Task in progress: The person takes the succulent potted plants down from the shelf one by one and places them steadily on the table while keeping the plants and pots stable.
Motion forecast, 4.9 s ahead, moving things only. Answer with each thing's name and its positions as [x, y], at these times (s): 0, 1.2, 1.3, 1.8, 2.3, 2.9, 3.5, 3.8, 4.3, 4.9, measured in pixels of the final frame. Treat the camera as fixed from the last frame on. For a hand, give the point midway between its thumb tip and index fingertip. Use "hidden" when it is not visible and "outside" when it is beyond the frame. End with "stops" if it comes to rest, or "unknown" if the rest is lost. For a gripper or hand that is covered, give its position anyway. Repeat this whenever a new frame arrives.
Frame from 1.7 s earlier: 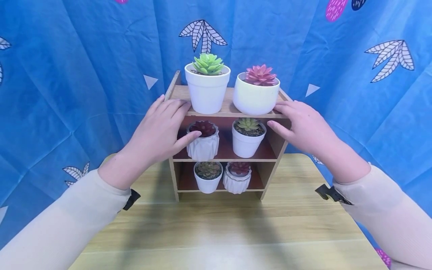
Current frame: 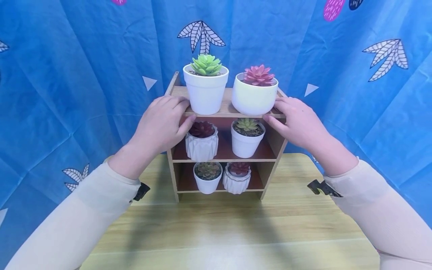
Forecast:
right hand: [263, 112] [263, 103] [263, 102] [264, 95] [263, 89] [261, 86] [257, 84] [257, 84] [257, 84] [260, 87]

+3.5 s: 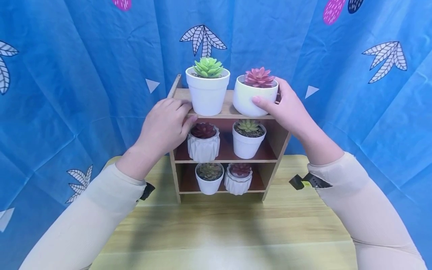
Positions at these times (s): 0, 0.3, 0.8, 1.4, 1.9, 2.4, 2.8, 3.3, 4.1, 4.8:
pink succulent in round white pot: [256, 94] [256, 94] [256, 94] [259, 96] [266, 99] [272, 102] [279, 106] [286, 111] [292, 125] [297, 135]
right hand: [258, 86] [257, 86] [257, 86] [260, 88] [266, 91] [272, 95] [279, 99] [288, 104] [295, 117] [300, 128]

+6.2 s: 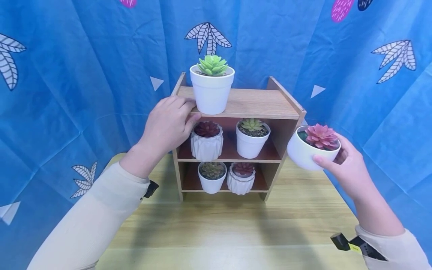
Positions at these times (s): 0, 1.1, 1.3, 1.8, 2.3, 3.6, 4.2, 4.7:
pink succulent in round white pot: [315, 148] [313, 155] [311, 157] [308, 160] [306, 163] [295, 173] [290, 178] [287, 180]
right hand: [318, 143] [316, 152] [314, 153] [310, 157] [311, 160] [297, 170] [292, 174] [288, 178]

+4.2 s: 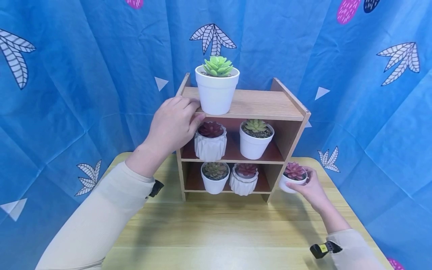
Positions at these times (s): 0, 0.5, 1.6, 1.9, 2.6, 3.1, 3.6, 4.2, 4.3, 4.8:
pink succulent in round white pot: [293, 178] [290, 181] [285, 183] [284, 184] stops
right hand: [294, 175] [291, 178] [285, 180] [284, 181] [282, 182] [283, 183] stops

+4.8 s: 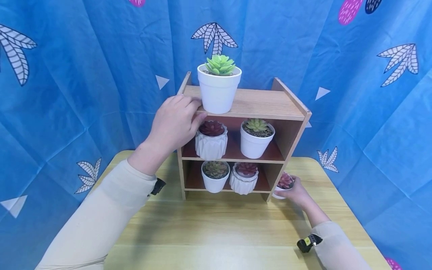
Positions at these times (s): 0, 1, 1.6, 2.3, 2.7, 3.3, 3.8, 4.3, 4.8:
right hand: [281, 185] [286, 185] [289, 186] [290, 185] [290, 185] [289, 182] [288, 177] [286, 174] [287, 168]

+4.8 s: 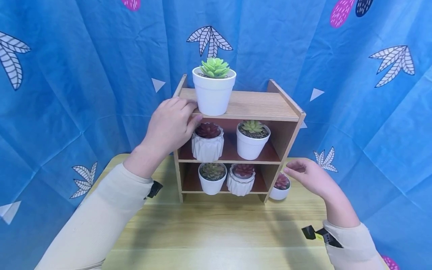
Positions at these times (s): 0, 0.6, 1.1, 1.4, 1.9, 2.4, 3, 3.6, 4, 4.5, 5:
right hand: [283, 169] [285, 163] [285, 153] [285, 146] [285, 136] [285, 129] [282, 117] [273, 110] [262, 110] [259, 111] [258, 113]

